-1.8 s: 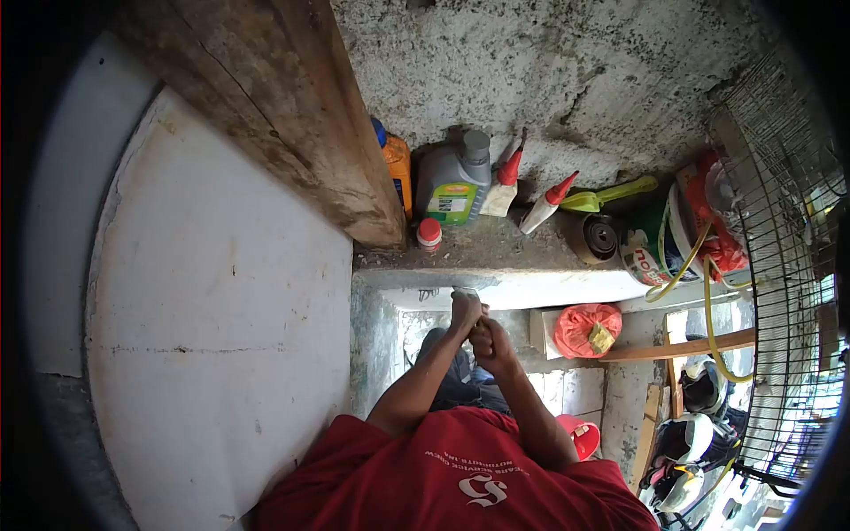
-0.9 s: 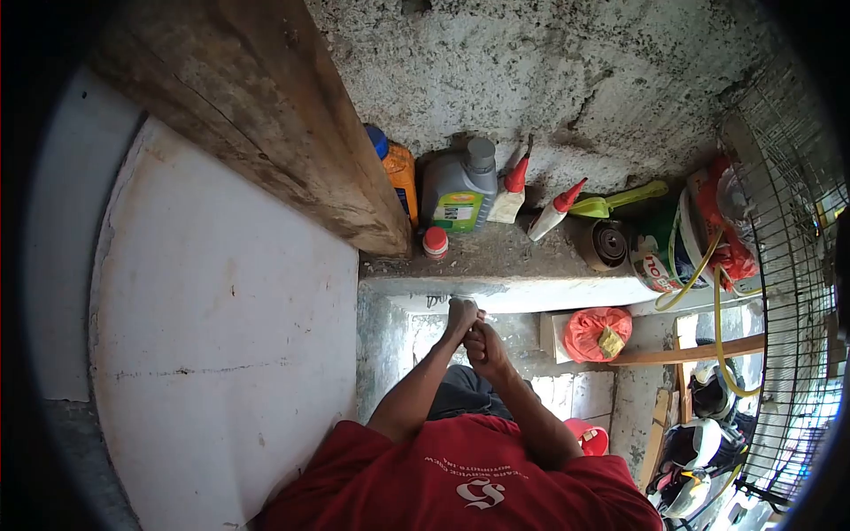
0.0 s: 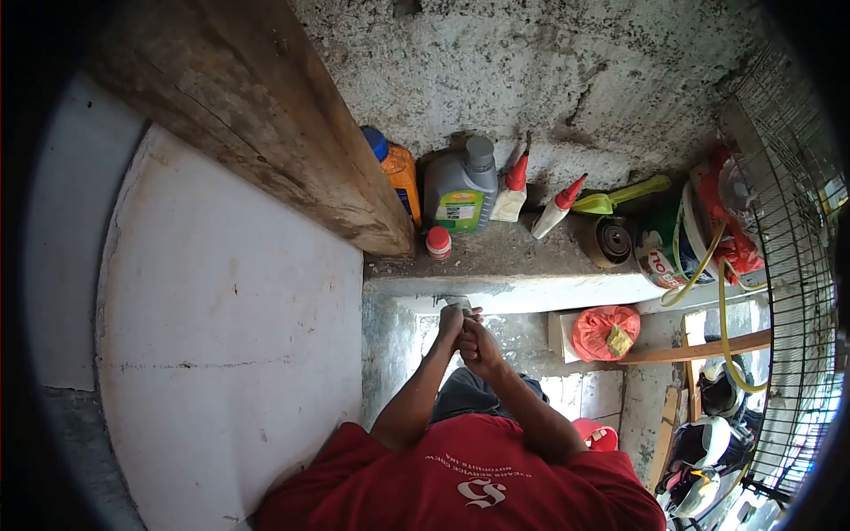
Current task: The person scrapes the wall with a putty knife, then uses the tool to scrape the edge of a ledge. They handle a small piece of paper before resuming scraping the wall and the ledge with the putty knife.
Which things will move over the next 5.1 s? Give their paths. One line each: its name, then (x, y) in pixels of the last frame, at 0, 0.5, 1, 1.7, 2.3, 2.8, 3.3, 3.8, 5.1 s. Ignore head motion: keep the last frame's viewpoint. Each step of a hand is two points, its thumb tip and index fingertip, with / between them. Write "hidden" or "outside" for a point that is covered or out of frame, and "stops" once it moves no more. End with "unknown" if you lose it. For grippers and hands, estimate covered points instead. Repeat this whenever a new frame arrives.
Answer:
metal putty knife: (460, 307) (426, 305) (426, 305) (452, 307) (495, 308) (501, 306) (486, 298) (493, 299) (505, 297)
left hand: (463, 304)/(471, 308) (429, 307)/(439, 311) (427, 306)/(438, 312) (453, 305)/(459, 313) (493, 303)/(504, 307) (498, 302)/(501, 306) (480, 298)/(483, 305) (486, 292)/(488, 302) (499, 294)/(496, 300)
right hand: (465, 319)/(471, 329) (435, 313)/(442, 320) (437, 316)/(443, 323) (460, 319)/(466, 327) (495, 331)/(502, 317) (497, 333)/(507, 318) (460, 321)/(481, 307) (480, 320)/(481, 311) (488, 318)/(493, 304)

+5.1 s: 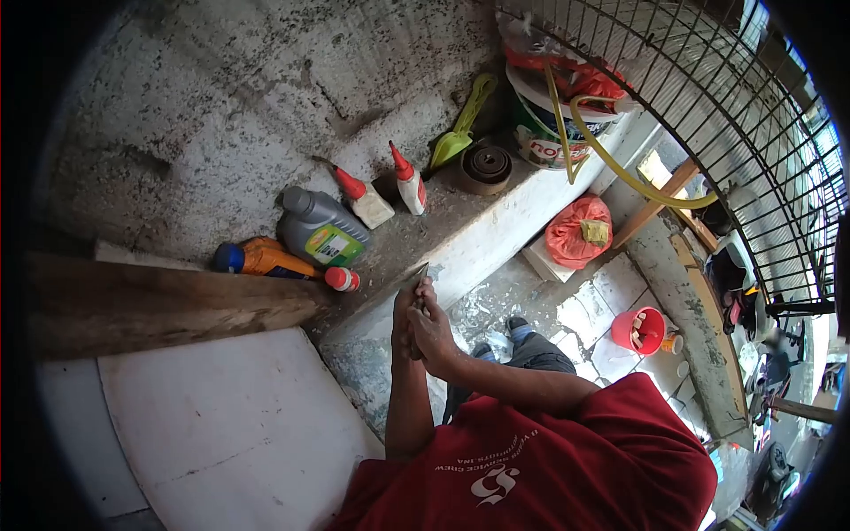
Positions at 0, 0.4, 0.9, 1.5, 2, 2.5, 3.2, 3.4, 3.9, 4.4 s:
metal putty knife: (420, 283) (436, 278) (430, 278) (434, 282) (433, 279) (433, 283) (431, 277) (437, 274) stops
left hand: (417, 283)/(416, 290) (441, 277)/(443, 287) (427, 280)/(427, 291) (434, 274)/(435, 285) (437, 274)/(439, 283) (433, 277)/(439, 286) (436, 271)/(441, 279) stops
right hand: (412, 312)/(413, 297) (427, 292)/(425, 289) (429, 295)/(425, 290) (438, 301)/(432, 294) (435, 298)/(429, 291) (434, 301)/(432, 296) (441, 292)/(435, 285) (444, 285)/(440, 283) (444, 286)/(442, 281) (448, 291)/(448, 285)

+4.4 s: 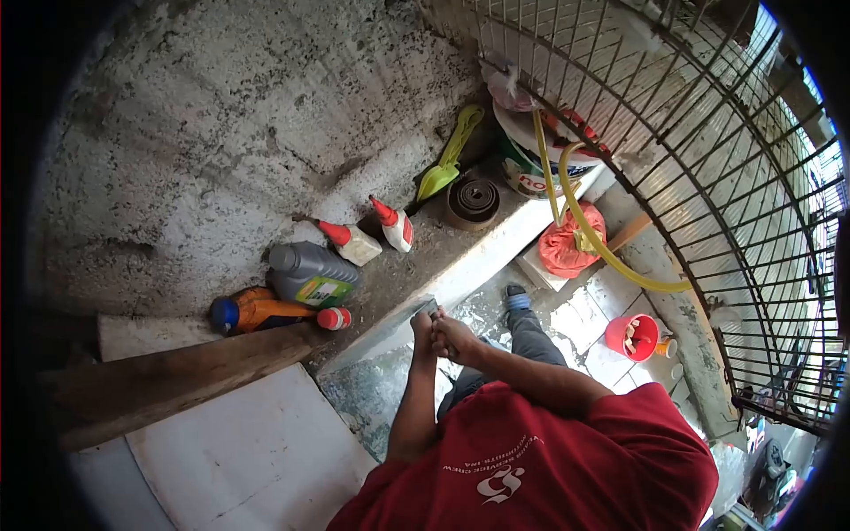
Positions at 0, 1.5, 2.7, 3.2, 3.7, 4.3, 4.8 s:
metal putty knife: (428, 311) (430, 315) (434, 311) (434, 312) (435, 308) (437, 313) (455, 319)
left hand: (431, 302)/(433, 313) (433, 310)/(439, 316) (437, 303)/(440, 312) (434, 305)/(440, 312) (435, 304)/(441, 308) (437, 307)/(441, 311) (446, 310)/(454, 306)
right hand: (437, 327)/(437, 321) (440, 327)/(434, 325) (447, 326)/(442, 324) (445, 323)/(443, 329) (444, 318)/(444, 320) (453, 322)/(455, 325) (473, 337)/(465, 319)

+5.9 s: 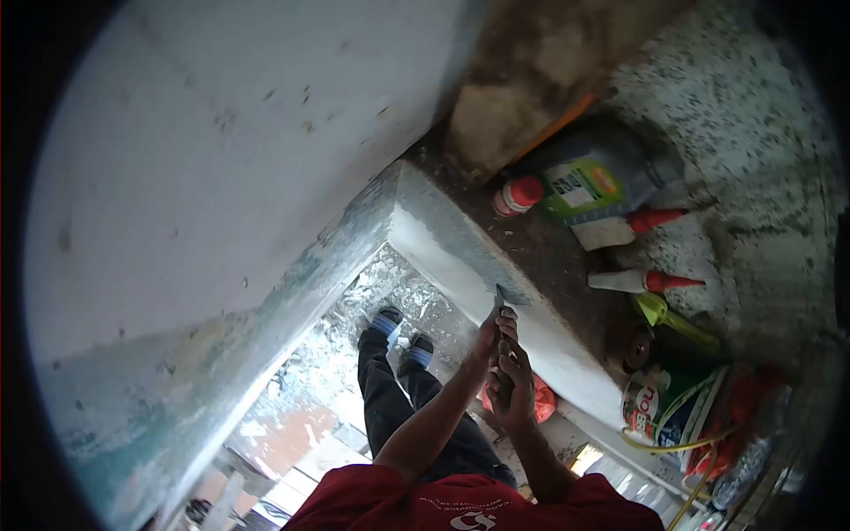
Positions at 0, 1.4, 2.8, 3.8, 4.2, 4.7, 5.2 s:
metal putty knife: (499, 305) (490, 322) (501, 313) (482, 308) (495, 318) (485, 308) (493, 319)
left hand: (496, 301)/(497, 313) (493, 313)/(502, 331) (502, 313)/(516, 332) (481, 303)/(496, 323) (491, 310)/(500, 331) (486, 306)/(495, 326) (485, 301)/(496, 321)
right hand: (506, 362)/(509, 343) (505, 356)/(507, 357) (513, 363)/(522, 366) (490, 348)/(495, 350) (493, 363)/(498, 363) (489, 353)/(495, 354) (490, 348)/(494, 349)

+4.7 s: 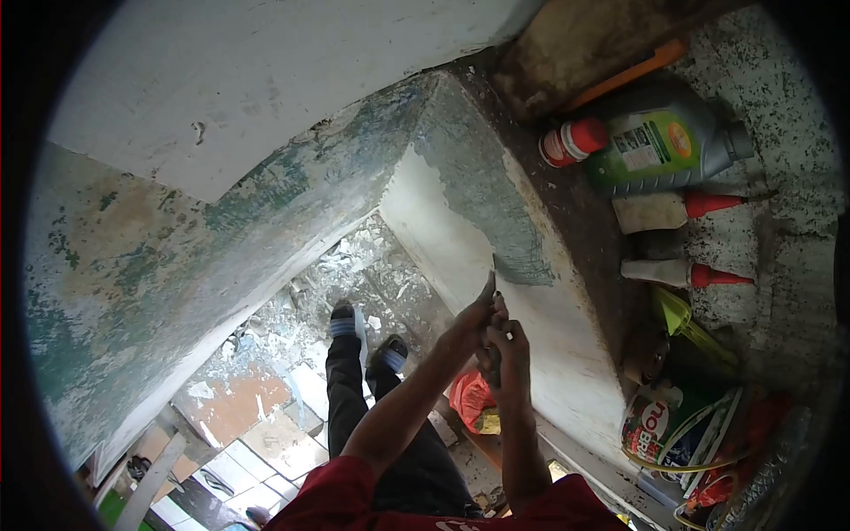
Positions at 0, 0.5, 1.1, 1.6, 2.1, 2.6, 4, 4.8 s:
metal putty knife: (494, 283) (501, 298) (502, 298) (492, 302) (481, 284) (499, 288) (487, 268) (492, 282)
left hand: (492, 283)/(500, 309) (490, 277)/(500, 303) (494, 291)/(501, 318) (488, 286)/(492, 316) (482, 277)/(489, 307) (492, 281)/(501, 307) (485, 266)/(496, 298) (483, 266)/(490, 296)

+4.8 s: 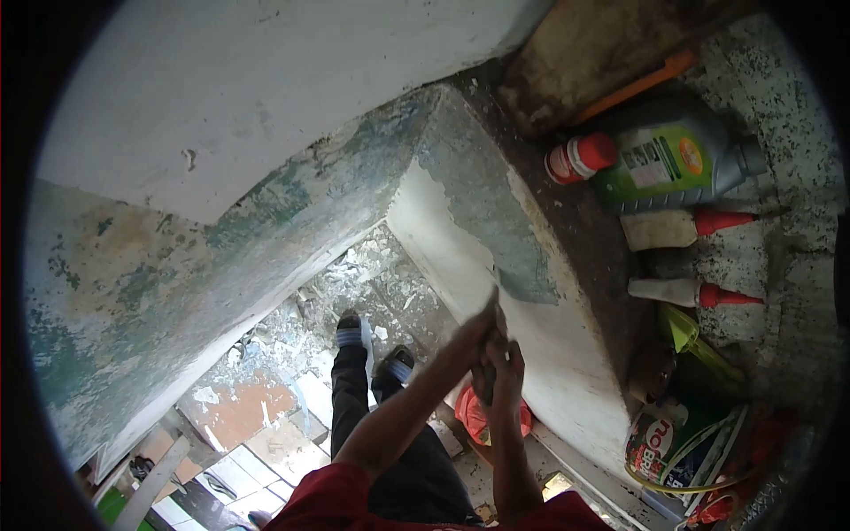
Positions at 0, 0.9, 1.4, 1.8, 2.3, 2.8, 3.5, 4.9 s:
metal putty knife: (497, 300) (494, 291) (486, 291) (498, 297) (489, 286) (476, 269) (482, 285) (493, 289)
left hand: (488, 283)/(495, 313) (489, 283)/(494, 313) (486, 278)/(491, 310) (491, 280)/(498, 313) (485, 275)/(493, 305) (476, 268)/(488, 296) (488, 293)/(500, 294) (485, 276)/(493, 308)
right hand: (492, 345)/(498, 354) (486, 343)/(493, 351) (481, 332)/(487, 340) (486, 333)/(491, 340) (482, 326)/(487, 336) (478, 314)/(483, 322) (478, 329)/(482, 339) (484, 323)/(487, 331)

